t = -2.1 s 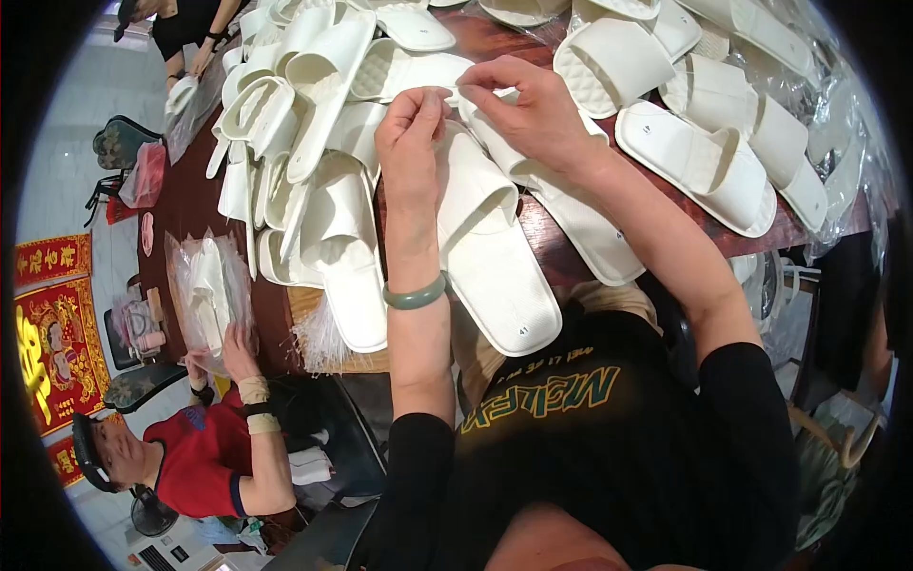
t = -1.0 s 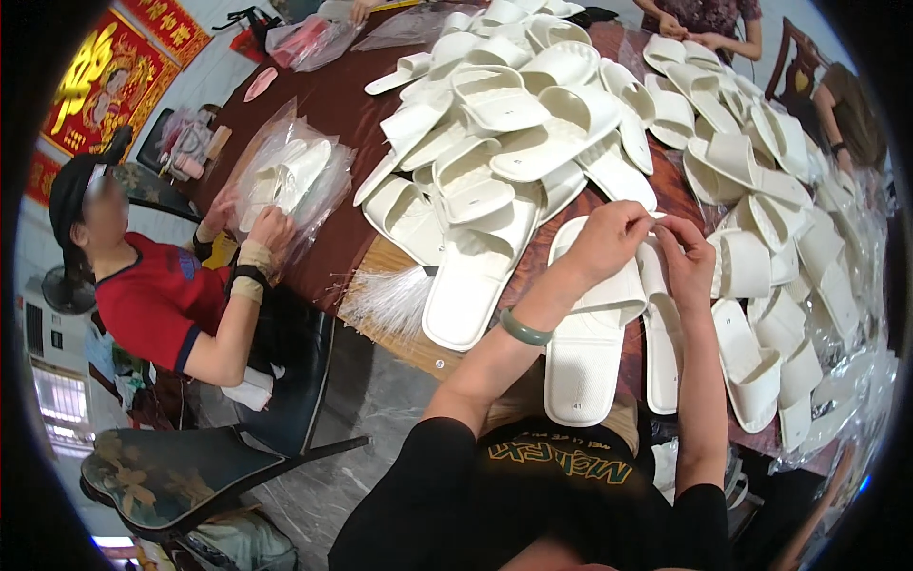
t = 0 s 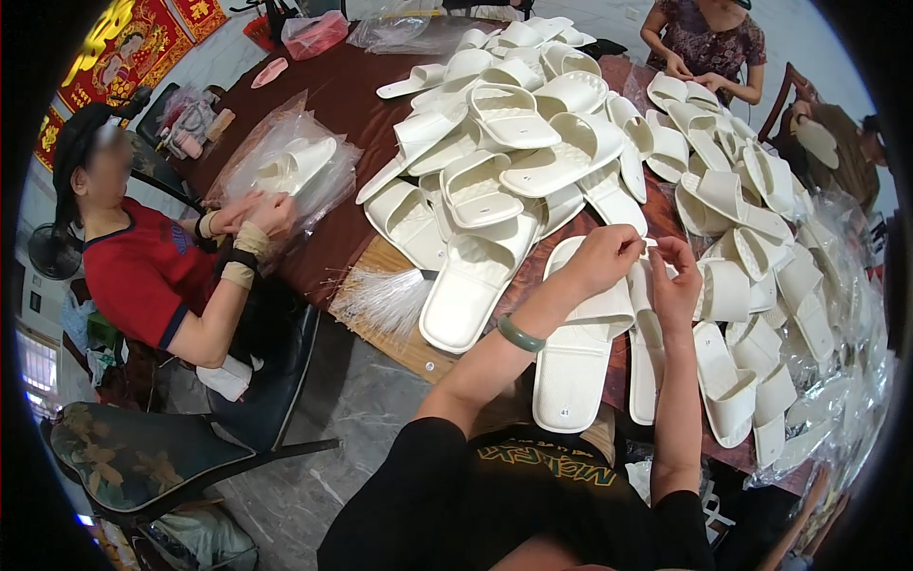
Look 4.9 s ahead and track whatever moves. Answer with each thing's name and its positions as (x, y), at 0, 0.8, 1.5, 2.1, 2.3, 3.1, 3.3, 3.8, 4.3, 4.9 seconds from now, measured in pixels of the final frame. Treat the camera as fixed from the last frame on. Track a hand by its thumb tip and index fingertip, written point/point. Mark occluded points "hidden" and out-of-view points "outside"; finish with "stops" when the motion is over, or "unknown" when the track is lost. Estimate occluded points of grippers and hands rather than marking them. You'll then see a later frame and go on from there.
thin plastic loop fastener: (648, 246) (630, 241) (589, 261) (580, 267) (580, 268) (575, 264) (574, 264) (583, 267) hidden hidden
left hand: (639, 246)/(636, 248) (622, 245)/(621, 246) (581, 267)/(582, 269) (576, 267)/(577, 271) (575, 268)/(575, 272) (569, 271)/(568, 275) (566, 268)/(566, 274) (582, 267)/(581, 271) (634, 236)/(640, 241) (594, 368)/(569, 343)
right hand: (654, 252)/(660, 241) (635, 251)/(638, 240) (592, 267)/(595, 255) (587, 270)/(591, 259) (587, 271)/(590, 261) (578, 270)/(586, 248) (578, 265)/(587, 243) (592, 274)/(590, 266) (696, 285)/(696, 277) (665, 171)/(656, 167)

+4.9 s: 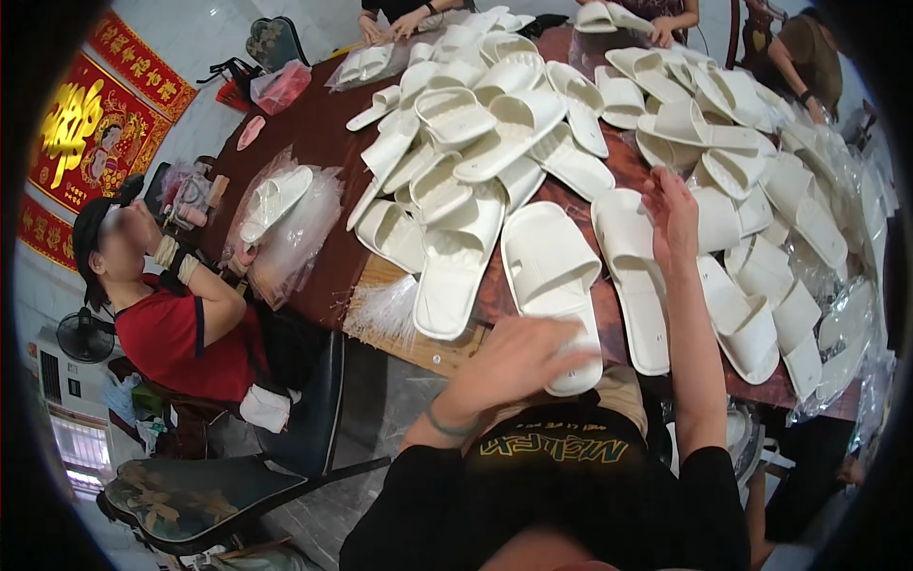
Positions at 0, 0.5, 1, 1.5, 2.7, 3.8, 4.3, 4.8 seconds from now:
white slipper: (552, 285) (548, 257) (566, 184) (384, 127) hidden hidden hidden hidden
white slipper: (632, 278) (624, 262) (634, 277) (419, 100) (362, 197) stops
white slipper: (739, 321) (739, 321) (739, 321) (739, 321) (739, 321) (656, 298) (603, 296) (589, 279)
white slipper: (796, 335) (796, 335) (796, 335) (796, 335) (798, 322) (776, 345) (709, 317) (646, 308)
left hand: (595, 367)/(569, 343) (607, 237)/(584, 244) (580, 274)/(568, 264) (398, 77)/(384, 87) (652, 314)/(648, 306) (632, 311)/(625, 305) (578, 275)/(570, 273) (552, 268)/(550, 258)
right hand: (666, 171)/(656, 167) (685, 160)/(676, 158) (717, 171)/(704, 167) (635, 170)/(629, 179) (784, 338)/(798, 333) (751, 371)/(797, 358) (731, 341)/(721, 316) (664, 329)/(656, 309)

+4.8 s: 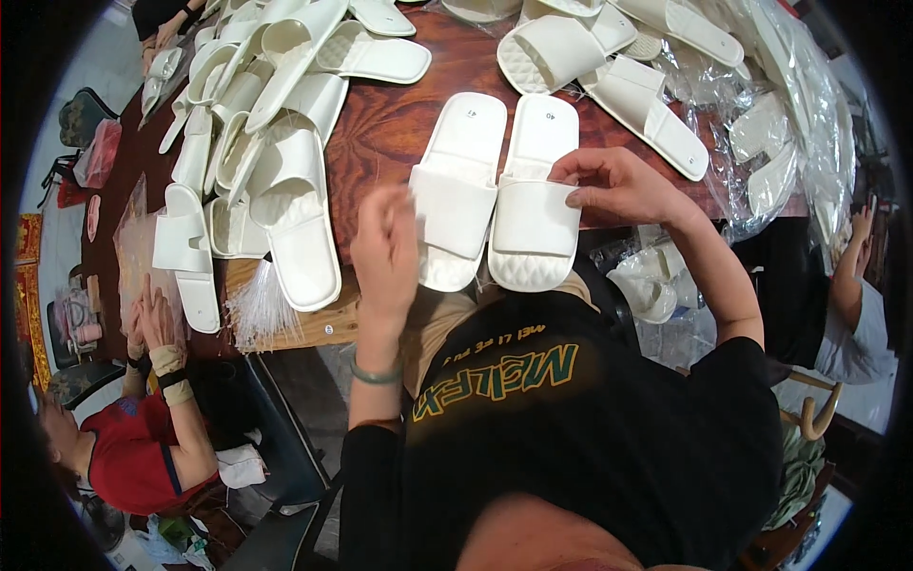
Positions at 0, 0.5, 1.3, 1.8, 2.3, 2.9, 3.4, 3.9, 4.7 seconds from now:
white slipper: (456, 188) (446, 179) (535, 120) (498, 114) stops
white slipper: (536, 190) (544, 203) (464, 171) (414, 155) stops
thin plastic loop fastener: hidden hidden hidden hidden hidden hidden hidden (420, 176) (393, 146)
left hand: (408, 198)/(402, 189) (429, 267)/(464, 284) (451, 199)/(431, 203) (372, 161)/(377, 161) (369, 203)/(404, 162) (434, 211)/(458, 217) (418, 155)/(436, 157) (401, 150)/(413, 161) (343, 95)/(342, 101)
right hand: (573, 200)/(553, 184) (514, 192)/(479, 180) (488, 133)/(505, 132) (478, 145)/(480, 124) (432, 223)/(424, 208) (451, 154)/(453, 142) (456, 240)/(419, 237) (437, 208)/(435, 196) (458, 202)/(451, 187)

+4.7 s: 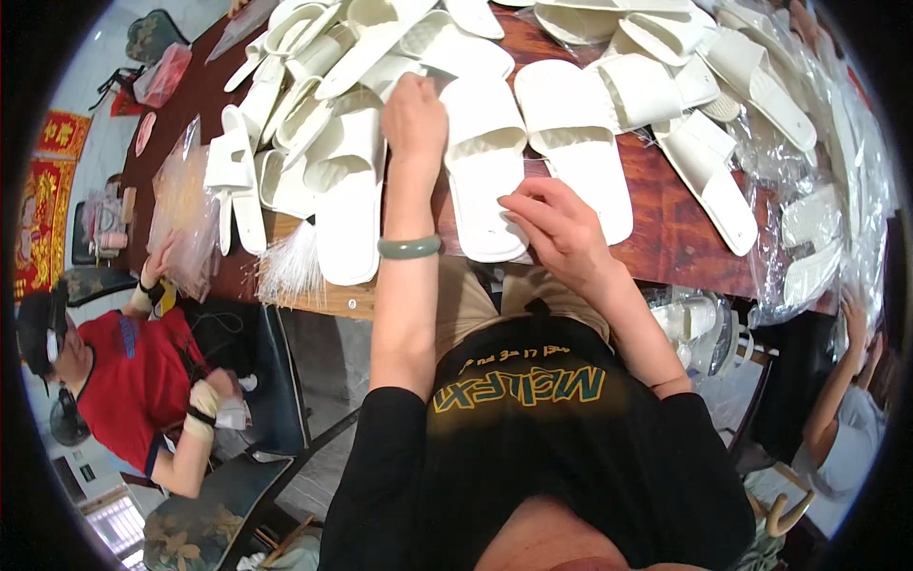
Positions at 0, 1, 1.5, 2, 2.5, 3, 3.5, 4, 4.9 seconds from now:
thin plastic loop fastener: (464, 143) (547, 84) (546, 85) (558, 91) (554, 77) (530, 60) (544, 63) (553, 65) (552, 70)
left hand: (427, 81)/(424, 86) (541, 79)/(535, 83) (536, 78)/(537, 87) (553, 84)/(555, 90) (544, 78)/(549, 82) (525, 52)/(534, 54) (528, 51)/(540, 51) (521, 53)/(534, 55) (540, 72)/(549, 80)
right hand: (513, 217)/(510, 201) (586, 250)/(590, 262) (581, 149)/(587, 150) (577, 144)/(588, 148) (575, 81)/(580, 82) (539, 80)/(537, 74) (547, 71)/(544, 71) (571, 76)/(565, 73) (560, 76)/(560, 68)

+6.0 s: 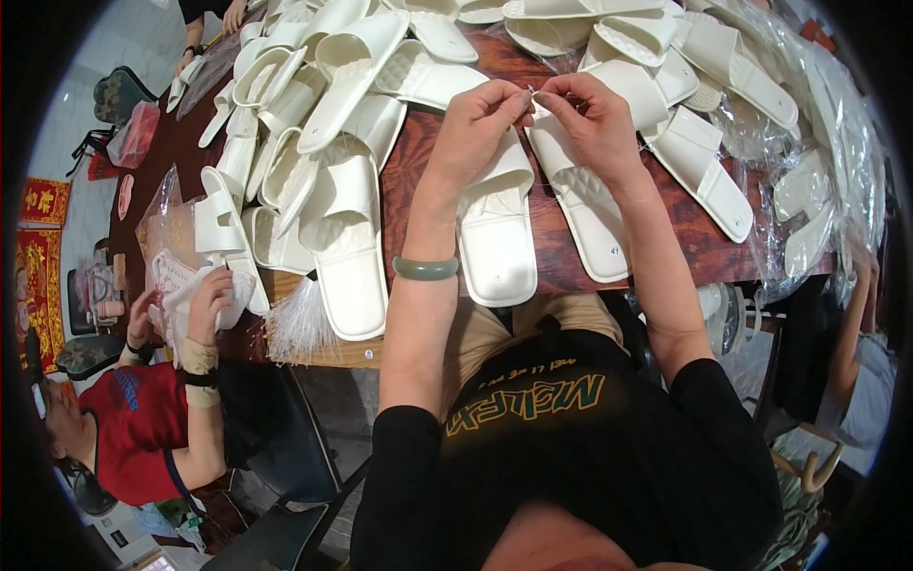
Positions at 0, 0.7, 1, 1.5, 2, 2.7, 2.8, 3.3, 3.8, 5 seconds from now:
white slipper: (582, 193) (582, 193) (582, 193) (582, 193) (582, 193) (571, 204) (565, 221) (260, 159) (212, 189) (222, 209)
white slipper: (495, 217) (495, 217) (495, 217) (495, 217) (495, 217) (488, 174) (479, 172) (209, 165) (245, 197) (265, 229)
white slipper: (578, 7) (578, 7) (578, 7) (578, 7) (578, 7) (578, 7) (578, 7) (578, 7) (578, 7) outside
left hand: (527, 97)/(536, 103) (531, 102)/(536, 107) (526, 98)/(534, 104) (486, 73)/(497, 80) (392, 265)/(405, 293) (538, 179)/(523, 185) (525, 203)/(511, 204) (216, 157)/(218, 172) (237, 171)/(241, 173) (273, 448)/(322, 389)
right hand: (541, 97)/(541, 92) (540, 101)/(541, 100) (540, 100)/(541, 99) (556, 83)/(558, 83) (543, 81)/(544, 78) (606, 60)/(590, 60) (613, 56)/(596, 55) (534, 102)/(522, 107) (485, 156)/(487, 154) outside

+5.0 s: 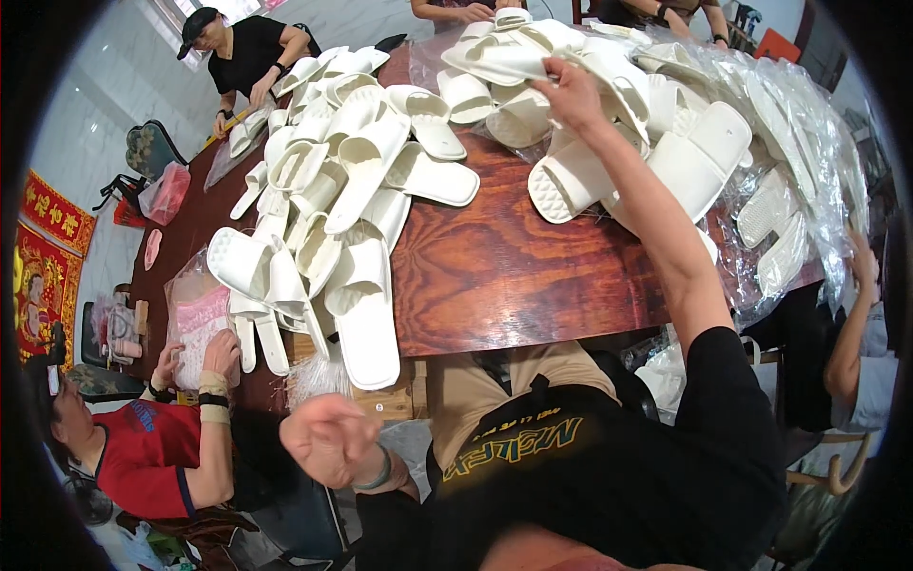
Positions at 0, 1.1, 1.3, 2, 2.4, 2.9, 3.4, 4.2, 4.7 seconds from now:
white slipper: (506, 60) (507, 354) (504, 349) (484, 291) (480, 290) (463, 303) stops
white slipper: (485, 76) (470, 240) (467, 234) (541, 253) (526, 246) (534, 268) stops
left hand: (298, 429)/(342, 394) (414, 256)/(455, 263) (411, 247)/(442, 276) (407, 305)/(443, 297) (414, 289)/(426, 310) (439, 290)/(430, 257) (437, 312)/(405, 283) (483, 352)/(497, 353) (462, 323)/(479, 329)
right hand: (529, 82)/(533, 68) (587, 381)/(563, 343) (556, 394)/(544, 359) (489, 332)/(494, 316) (558, 282)/(570, 239) (552, 308)/(574, 264) (550, 303)/(549, 280) (493, 315)/(493, 308) (502, 371)/(480, 362)

